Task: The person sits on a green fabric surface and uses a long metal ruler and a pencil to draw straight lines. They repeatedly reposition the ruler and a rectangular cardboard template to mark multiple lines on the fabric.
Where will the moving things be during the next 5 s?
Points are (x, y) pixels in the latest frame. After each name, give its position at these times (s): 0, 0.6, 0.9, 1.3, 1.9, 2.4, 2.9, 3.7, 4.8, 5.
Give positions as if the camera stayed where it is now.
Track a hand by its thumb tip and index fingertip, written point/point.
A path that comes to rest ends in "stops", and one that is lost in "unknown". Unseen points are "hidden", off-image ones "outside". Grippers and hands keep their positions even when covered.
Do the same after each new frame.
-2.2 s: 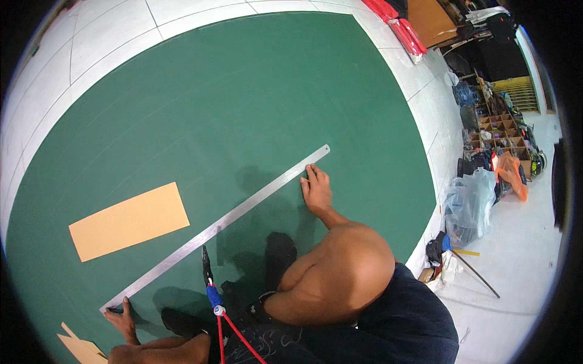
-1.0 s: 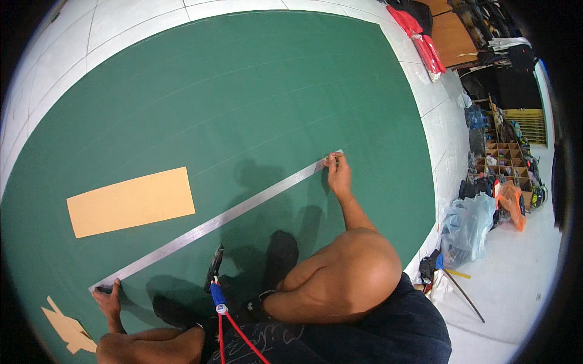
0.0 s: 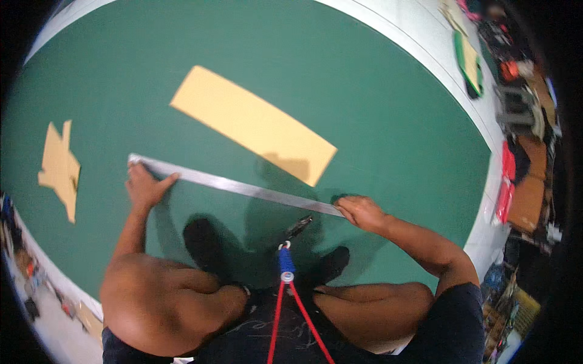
long metal ruler: (269, 195) (254, 188) (222, 181) (212, 180) (274, 194) (315, 204) (299, 201) (283, 235) (282, 230) (282, 227)
short yellow pencil: (339, 206) hidden hidden hidden (354, 205) (422, 225) (363, 222) (415, 223) (391, 258) (397, 259)
left hand: (174, 178)/(138, 163) (186, 179)/(144, 164) (188, 180)/(145, 164) (187, 180)/(145, 164) (180, 176)/(141, 162) (171, 170)/(136, 156) (158, 172)/(134, 162) (166, 208)/(144, 197) (162, 210)/(152, 195) (155, 248)/(143, 234)
right hand: (339, 211)/(339, 208) (176, 169)/(178, 164) (150, 157)/(152, 156) (153, 160)/(152, 157) (348, 207)/(346, 205) (418, 223)/(418, 220) (355, 229)/(357, 216) (414, 228)/(417, 228) (386, 256)/(387, 253) (392, 257)/(393, 256)

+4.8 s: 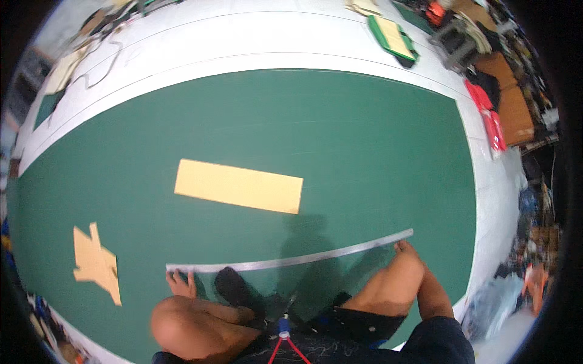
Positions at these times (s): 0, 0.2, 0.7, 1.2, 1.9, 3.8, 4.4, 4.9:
long metal ruler: (291, 261) (291, 259) (291, 259) (291, 259) (305, 251) (283, 260) (299, 253) (304, 252)
short yellow pencil: (399, 245) (407, 243) (378, 207) (376, 213) (374, 248) (382, 242) stops
left hand: (193, 281)/(180, 271) (196, 313)/(183, 304) (204, 354)/(189, 352) (196, 297)/(182, 291) (189, 263)/(165, 257) (197, 273)/(167, 270) (187, 267)/(160, 264) (187, 268)/(161, 265)
right hand: (393, 246)/(394, 243) (401, 244)/(402, 242) (370, 219)/(370, 212) (368, 226)/(368, 219) (366, 252)/(372, 241) (376, 254)/(381, 241) (374, 251)/(379, 239) (373, 250)/(379, 238)

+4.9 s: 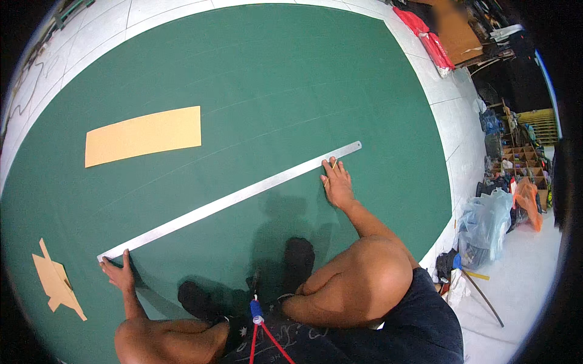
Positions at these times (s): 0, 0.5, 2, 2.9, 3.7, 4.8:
long metal ruler: (235, 197) (196, 219) (177, 226) (177, 225) (182, 225) (242, 195)
rectangular cardboard template: (142, 135) (142, 135) (150, 209) (150, 207) (141, 181) (146, 152)
short yellow pencil: (333, 165) (338, 147) (113, 205) hidden hidden hidden
right hand: (321, 177)/(323, 161) (328, 158)/(330, 151) (114, 215)/(113, 202) (116, 217)/(112, 204) (107, 190)/(104, 177) (337, 170)/(344, 156)

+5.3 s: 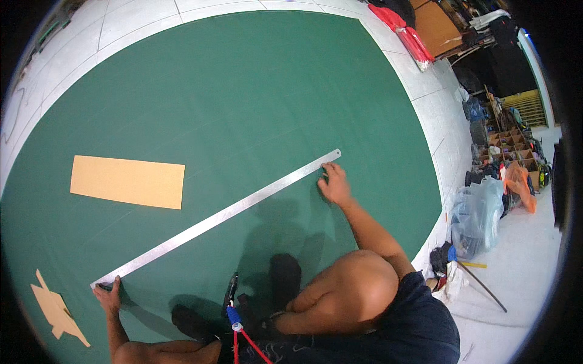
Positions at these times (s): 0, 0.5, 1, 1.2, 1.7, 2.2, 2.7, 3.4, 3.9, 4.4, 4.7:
long metal ruler: (224, 215) (224, 215) (222, 217) (219, 220) (197, 230) (170, 249) (141, 268) (210, 225) (219, 215) (225, 232) (226, 267)
short yellow pencil: (326, 173) (337, 158) (334, 157) (301, 171) hidden hidden hidden (300, 171) (300, 182) (300, 192) (315, 198)
right hand: (327, 173)/(330, 164) (328, 154)/(326, 154) (323, 156)/(324, 157) (303, 170)/(304, 168) (207, 224)/(208, 221) (109, 278)/(111, 275) (103, 281)/(104, 279) (295, 170)/(295, 173) (318, 158)/(315, 155) (300, 206)/(297, 194) (312, 208)/(313, 204)

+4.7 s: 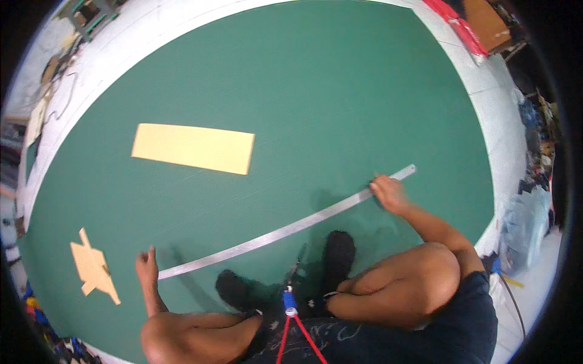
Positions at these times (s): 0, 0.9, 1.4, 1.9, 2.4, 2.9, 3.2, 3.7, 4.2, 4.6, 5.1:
long metal ruler: (282, 233) (298, 223) (298, 223) (298, 223) (298, 223) (298, 223) (298, 223) (298, 223) (288, 231) (287, 226) (272, 233)
short yellow pencil: (376, 178) (376, 167) (381, 209) (367, 197) (351, 184) (336, 172) (331, 170) (353, 186) (387, 196) (385, 197) (384, 179)
left hand: (152, 247)/(150, 256) (131, 341)/(149, 318) (241, 209)/(239, 208) (227, 205)/(227, 205) (184, 227)/(183, 227) (187, 347)/(186, 348) (242, 355)/(242, 358) (186, 293)/(171, 289) (178, 264)/(157, 266) (180, 266)/(158, 268) (178, 268)/(161, 272)
right hand: (372, 187)/(374, 185) (376, 171)/(376, 171) (377, 208)/(378, 207) (371, 183)/(375, 184) (385, 207)/(378, 196) (334, 172)/(328, 163) (332, 172)/(327, 162) (354, 190)/(353, 181) (380, 198)/(388, 178) (378, 198)/(388, 178) (379, 182)/(384, 167)

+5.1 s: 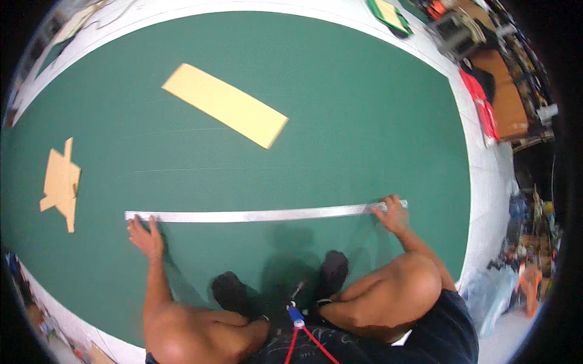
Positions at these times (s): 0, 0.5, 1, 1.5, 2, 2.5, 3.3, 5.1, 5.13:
long metal ruler: (268, 216) (236, 217) (240, 216) (240, 216) (240, 216) (240, 216) (240, 216) (287, 220) (288, 219)
rectangular cardboard template: (225, 104) (228, 99) (218, 148) (217, 166) (210, 186) (214, 185) (245, 174) (374, 153) (374, 153)
short yellow pencil: (381, 207) (327, 187) (257, 162) (188, 139) (174, 166) (174, 168) (200, 150) (400, 209) (399, 209)
left hand: (154, 217)/(135, 215) (164, 216)/(144, 215) (165, 220)/(145, 217) (163, 221)/(147, 217) (165, 219)/(149, 216) (164, 219)/(149, 216) (165, 219)/(148, 214) (149, 219)/(132, 212) (149, 219)/(132, 212)
right hand: (376, 208)/(383, 198) (248, 112)/(262, 90) (222, 157)/(230, 127) (183, 164)/(192, 137) (171, 177)/(176, 165) (172, 180)/(175, 167) (197, 163)/(201, 149) (396, 207)/(395, 206) (396, 207)/(394, 206)

